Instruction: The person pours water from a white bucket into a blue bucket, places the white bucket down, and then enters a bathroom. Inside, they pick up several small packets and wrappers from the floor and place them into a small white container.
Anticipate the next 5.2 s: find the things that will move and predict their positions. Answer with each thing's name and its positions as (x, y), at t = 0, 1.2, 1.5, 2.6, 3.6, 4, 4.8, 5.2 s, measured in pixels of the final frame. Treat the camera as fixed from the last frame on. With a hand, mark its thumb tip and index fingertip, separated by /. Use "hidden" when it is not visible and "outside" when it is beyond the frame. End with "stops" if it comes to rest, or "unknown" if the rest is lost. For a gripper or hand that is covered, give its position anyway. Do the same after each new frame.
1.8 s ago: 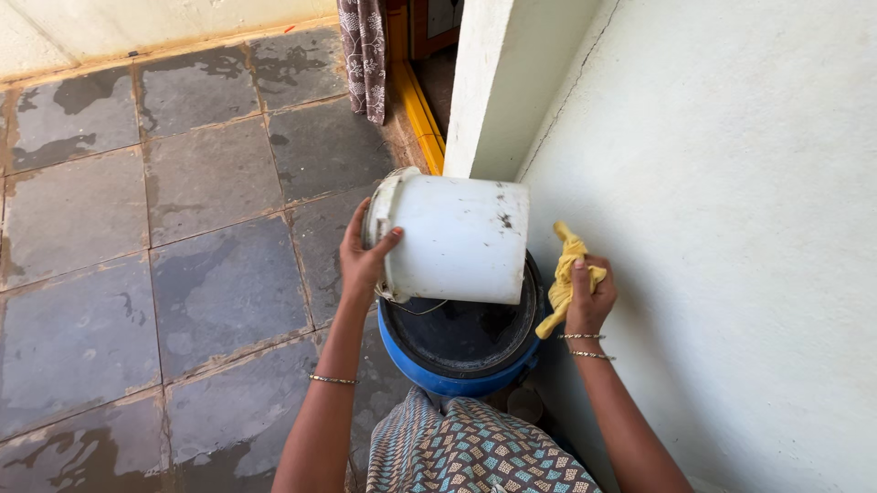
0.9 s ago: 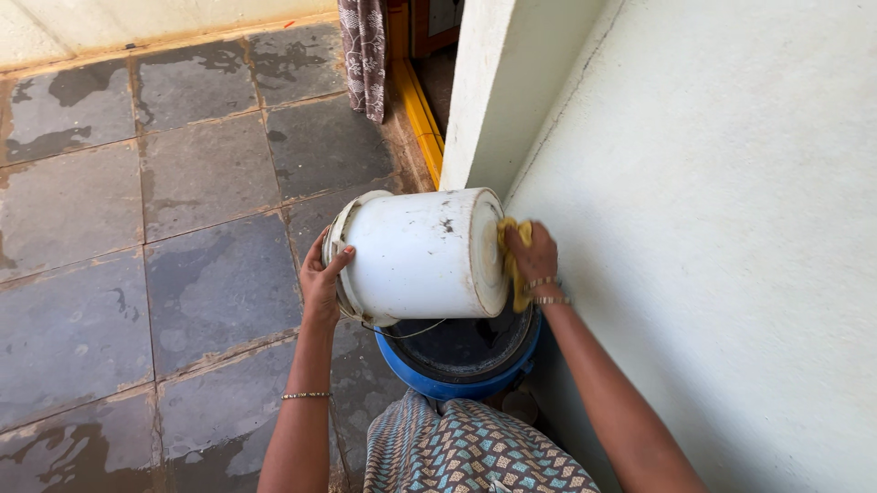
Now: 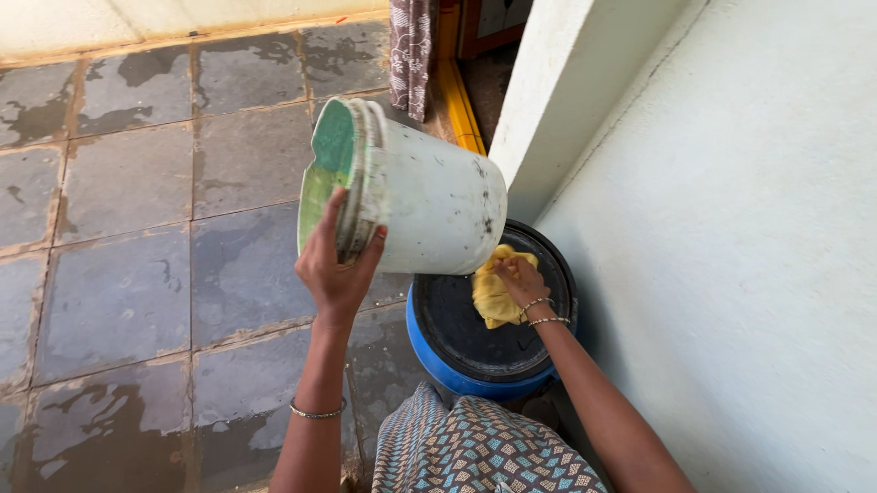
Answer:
white bucket with green-stained interior: (401, 189) (321, 140) (329, 122) (331, 5) outside outside outside outside
yellow cloth: (499, 288) (533, 294) (533, 294) (533, 294) hidden hidden hidden hidden
left hand: (382, 229)/(338, 191) (260, 188)/(277, 193) (249, 152)/(265, 135) outside outside outside outside outside
right hand: (495, 265)/(507, 267) (364, 170)/(407, 160) (362, 168)/(395, 143) (361, 58)/(394, 36) outside outside outside outside

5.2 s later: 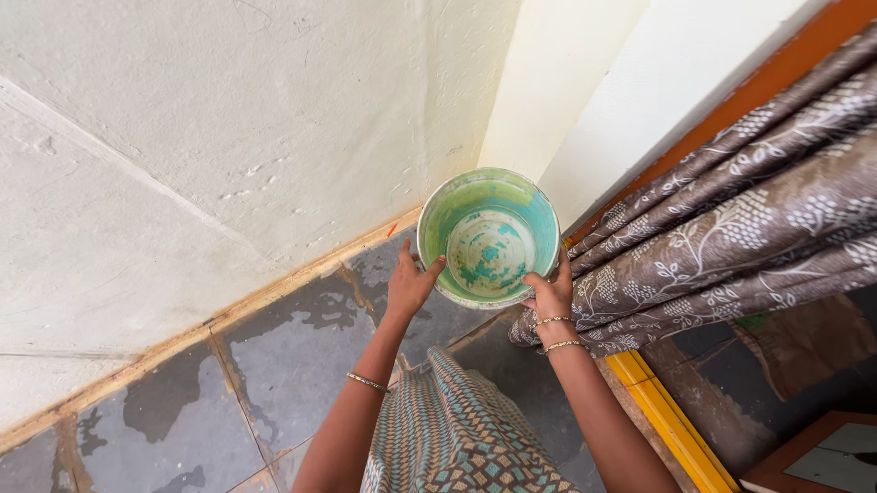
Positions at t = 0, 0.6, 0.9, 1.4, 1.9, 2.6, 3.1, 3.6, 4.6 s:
white bucket with green-stained interior: (488, 238) (467, 228) (459, 239) (449, 262) (448, 242) stops
left hand: (443, 261)/(403, 241) (440, 265)/(419, 258) (437, 271)/(419, 263) (427, 285)/(414, 284) (416, 260)/(411, 259) (437, 270)/(416, 246) (441, 261)/(418, 226) (465, 268)/(436, 217) (519, 299)/(533, 265)
right hand: (526, 280)/(555, 244) (501, 254)/(525, 240) (487, 260)/(507, 250) (477, 278)/(481, 268) (475, 256)/(492, 249) (475, 259)/(493, 241) (487, 252)/(505, 223) (523, 247)/(544, 206) (636, 314)/(628, 319)

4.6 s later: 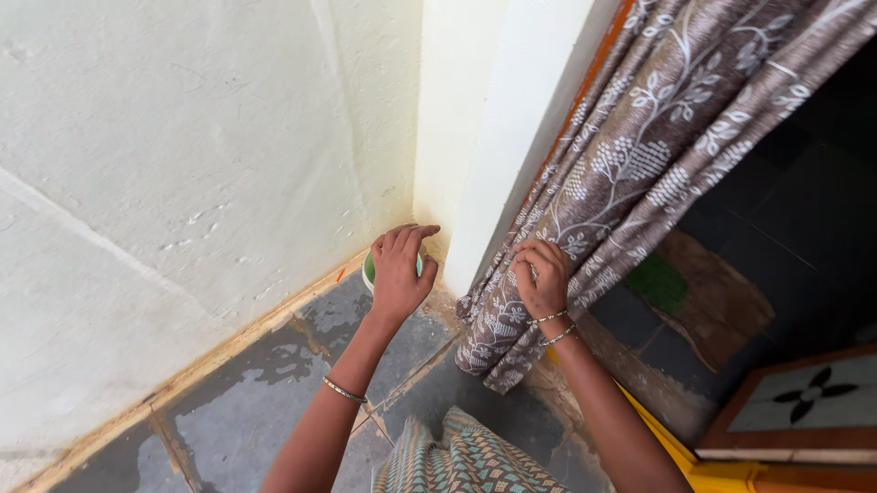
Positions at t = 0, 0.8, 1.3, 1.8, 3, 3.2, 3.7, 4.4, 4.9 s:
left hand: (428, 259)/(434, 229) (474, 401)/(496, 376) outside outside unknown
right hand: (521, 260)/(518, 267) (581, 462)/(591, 449) outside outside unknown

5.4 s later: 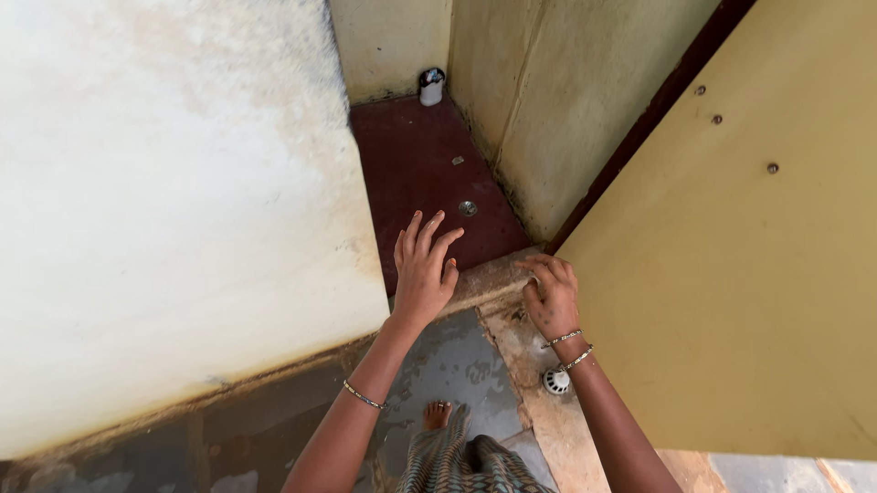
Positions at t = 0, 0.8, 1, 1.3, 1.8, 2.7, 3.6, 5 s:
left hand: (447, 261)/(458, 232) (448, 157)/(455, 130) (453, 135)/(458, 108) (460, 119)/(462, 92) (477, 83)/(480, 56) outside outside outside
right hand: (533, 283)/(521, 265) (518, 173)/(510, 153) (527, 147)/(517, 130) (539, 125)/(530, 108) (541, 95)/(536, 79) (568, 7)/outside (567, 15)/outside outside

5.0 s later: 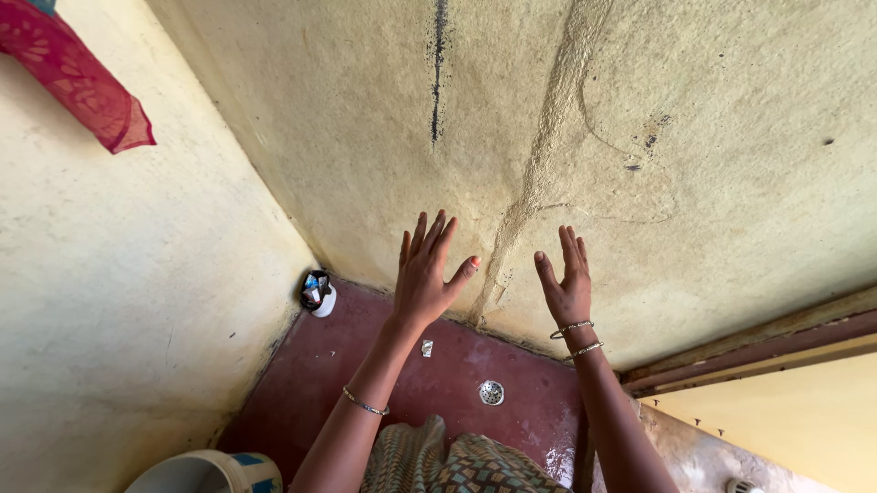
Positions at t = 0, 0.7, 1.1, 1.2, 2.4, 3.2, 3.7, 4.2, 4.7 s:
left hand: (477, 262)/(451, 215) (407, 250)/(395, 203) (395, 257)/(388, 211) (405, 262)/(398, 216) (436, 222)/(429, 180) (446, 279)/(440, 250) (443, 308)/(438, 282) (442, 307)/(444, 286) (433, 325)/(430, 301)
right hand: (536, 256)/(563, 228) (470, 260)/(504, 237) (454, 273)/(490, 253) (461, 277)/(498, 257) (495, 237)/(531, 220) (478, 303)/(504, 288) (463, 323)/(482, 304) (475, 312)/(483, 297) (466, 330)/(475, 311)

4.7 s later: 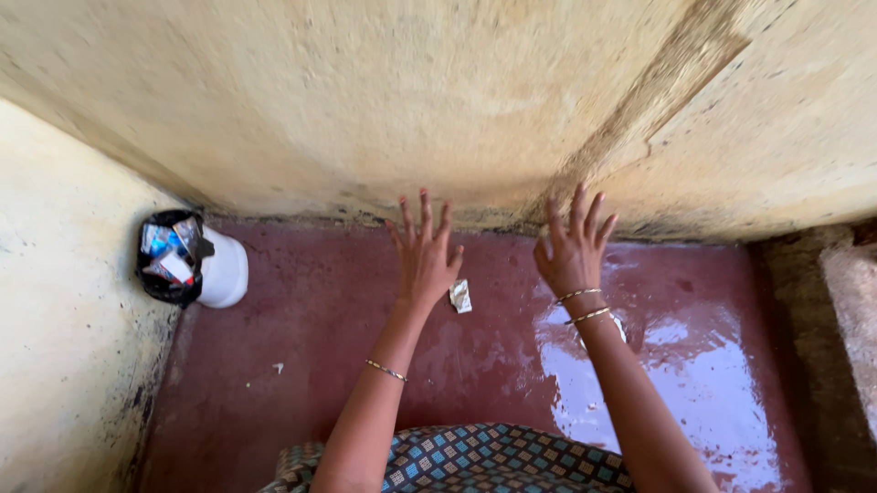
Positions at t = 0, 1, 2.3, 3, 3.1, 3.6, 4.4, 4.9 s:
small black-and-pink sachet with silver back: (460, 296) (456, 291) (444, 248) (314, 247) (292, 254) (240, 258) (160, 260) (162, 253)
left hand: (466, 249)/(448, 199) (425, 287)/(398, 252) (435, 237)/(426, 246) (308, 236)/(300, 242) (282, 244)/(272, 248) (154, 256)/(151, 251) (155, 274)/(139, 264) (153, 276)/(129, 260)
right hand: (539, 237)/(552, 191) (456, 340)/(463, 302) (461, 262)/(465, 245) (359, 244)/(356, 235) (335, 251)/(334, 243) (272, 260)/(272, 255) (204, 250)/(170, 240) (193, 289)/(177, 258)

